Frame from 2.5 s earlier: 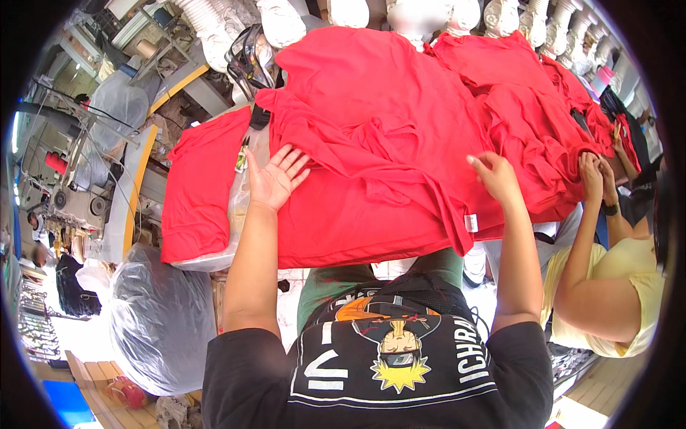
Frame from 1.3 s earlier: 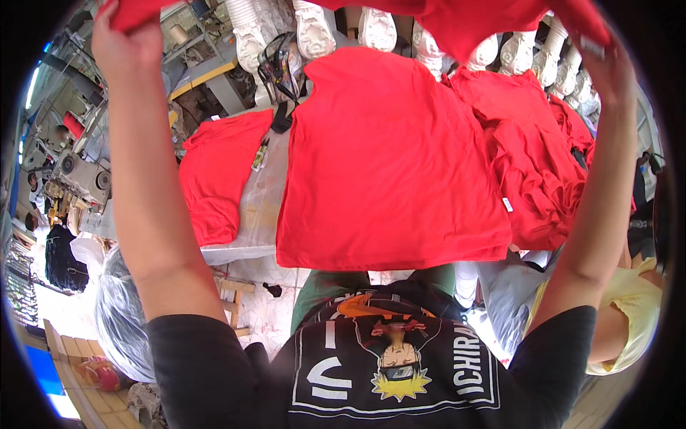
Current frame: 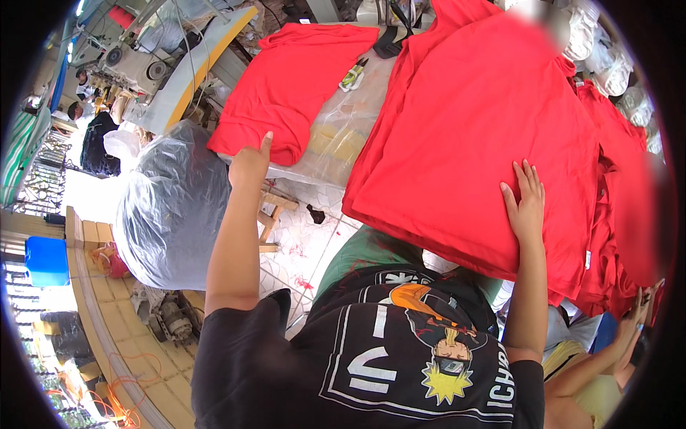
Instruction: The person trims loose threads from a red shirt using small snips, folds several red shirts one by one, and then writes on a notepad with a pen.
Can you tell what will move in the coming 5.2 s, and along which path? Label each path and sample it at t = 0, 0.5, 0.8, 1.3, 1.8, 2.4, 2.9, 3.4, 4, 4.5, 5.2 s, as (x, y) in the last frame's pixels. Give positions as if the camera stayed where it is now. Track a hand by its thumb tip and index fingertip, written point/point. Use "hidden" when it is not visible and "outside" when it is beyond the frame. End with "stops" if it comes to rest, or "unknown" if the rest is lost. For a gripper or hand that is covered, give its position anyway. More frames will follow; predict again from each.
red shirt: (287, 88) (258, 54) (347, 26) (544, 117) (504, 129) (542, 173) (571, 180) hidden (493, 151) (487, 162) (487, 162)
left hand: (273, 141)/(258, 157) (199, 18)/(217, 5) unknown
right hand: (505, 185)/(517, 164) (503, 185)/(517, 163) (488, 176)/(519, 132) (600, 221)/(600, 193) (553, 223)/(550, 225) (658, 261)/(656, 242) unknown

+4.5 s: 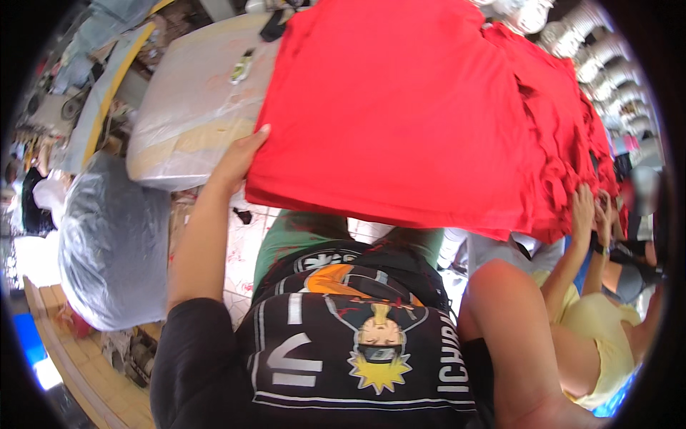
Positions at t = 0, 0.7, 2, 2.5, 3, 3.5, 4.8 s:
stack of red shirts: (391, 118) (391, 118) (360, 95) (362, 101) stops
left hand: (267, 126)/(279, 137) (267, 126)/(277, 135) (290, 122)/(295, 127) (262, 190)/(245, 189) (284, 121)/(285, 133) (265, 195)/(249, 202) (260, 154)/(248, 157)
right hand: (524, 182)/(532, 161) (539, 216)/(567, 174) (320, 153)/(325, 136) (342, 132)/(349, 147) (313, 154)/(320, 137) (341, 135)/(344, 119) (324, 146)/(330, 130)

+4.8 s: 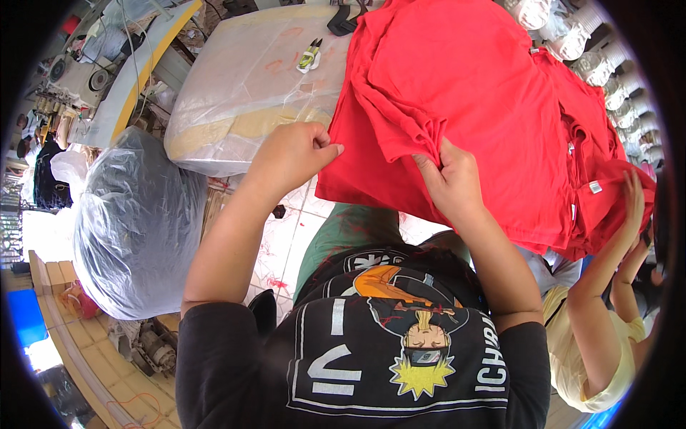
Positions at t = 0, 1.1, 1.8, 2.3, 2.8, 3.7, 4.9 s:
stack of red shirts: (450, 118) (452, 112) (456, 114) (453, 112) (455, 106) (450, 97) (457, 100)
left hand: (339, 151)/(322, 152) (384, 131)/(370, 140) (354, 135)/(344, 134) (352, 131)/(340, 132) (338, 142)/(334, 133) (354, 52)/(346, 48) (405, 30)/(386, 23)
right hand: (413, 152)/(418, 137) (421, 152)/(425, 140) (436, 149)/(444, 130) (426, 155)/(433, 134) (418, 166)/(429, 136) (471, 139)/(476, 123) (474, 138)/(477, 124)

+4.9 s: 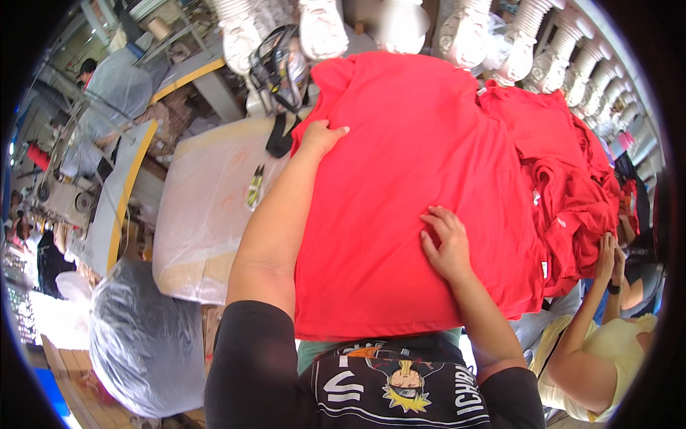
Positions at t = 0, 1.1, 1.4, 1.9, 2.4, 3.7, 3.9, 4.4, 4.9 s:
stack of red shirts: (407, 193) (421, 190) (418, 187) (414, 187) (419, 180) (407, 196) (406, 199) (399, 193) (412, 194)
left hand: (344, 127)/(326, 121) (502, 231)/(505, 191) (500, 253)/(516, 221) (495, 177)/(491, 171) (495, 163)/(488, 155) (330, 169)/(309, 161) (297, 159)/(289, 161) (328, 168)/(319, 168) (307, 126)/(312, 122)
right hand: (427, 234)/(428, 218) (418, 241)/(423, 217) (417, 237)/(420, 218) (415, 242)/(422, 220) (416, 242)/(425, 218) (423, 235)/(424, 221) (443, 222)/(448, 207) (476, 165)/(497, 164) (527, 138)/(517, 135)

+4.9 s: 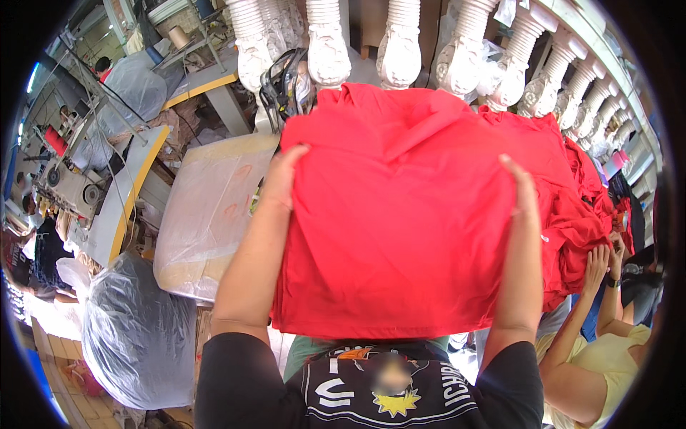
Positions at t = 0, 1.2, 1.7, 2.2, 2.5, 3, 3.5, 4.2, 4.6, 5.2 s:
stack of red shirts: (397, 209) (397, 216) (402, 190) (176, 172) (175, 209) (196, 221) stops
white notepad: hidden hidden hidden hidden (355, 108) (355, 108) (356, 103) (357, 75) (388, 231) (376, 235)
ballpoint pen: hidden hidden hidden hidden hidden hidden hidden hidden (370, 220) (354, 228)
black pen cap: hidden hidden hidden hidden hidden hidden hidden hidden (357, 197) (338, 212)
left hand: (303, 145)/(309, 142) (270, 242)/(273, 235) (317, 207)/(331, 192) (89, 289)/(91, 254) (165, 305)/(159, 285) (184, 305)/(172, 303) (296, 256)/(290, 232) (296, 254)/(291, 232) (355, 268)/(351, 240) (376, 289)/(376, 276)
right hand: (506, 157)/(498, 155) (514, 267)/(509, 279) (490, 216)/(474, 209) (248, 66)/(234, 68) (204, 161)/(205, 156) (273, 231)/(266, 210) (349, 124)/(353, 119) (381, 111)/(378, 105) (394, 290)/(402, 280) (370, 243)/(380, 239)

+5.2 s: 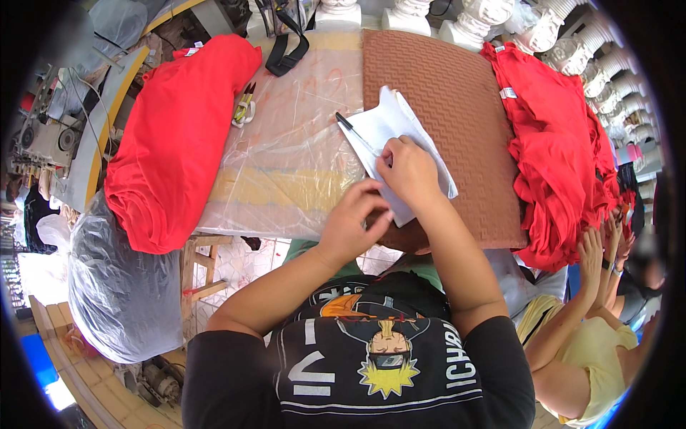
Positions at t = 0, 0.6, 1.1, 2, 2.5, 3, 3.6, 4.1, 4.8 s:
white notepad: (394, 145) (451, 169) (469, 197) (426, 191) (415, 190) stops
ballpoint pen: (361, 139) (443, 77) (487, 84) (459, 111) (447, 123) (434, 183) (443, 163) (440, 158) (425, 163)
black pen cap: (343, 120) hidden hidden hidden hidden (406, 205) (414, 231) (411, 233) (407, 231)
left hand: (384, 213)/(385, 198) (454, 177)/(456, 146) (428, 192)/(413, 145) (406, 199)/(402, 161) (410, 219)/(409, 184) (406, 216)/(399, 204) (406, 236)/(394, 230) stops
right hand: (380, 159)/(390, 155) (471, 153)/(451, 135) (495, 164)/(469, 136) (455, 165)/(441, 166) (464, 141)/(459, 141) (418, 167)/(414, 194) (434, 141)/(420, 144) (402, 149)/(412, 164) (396, 158)/(405, 175)

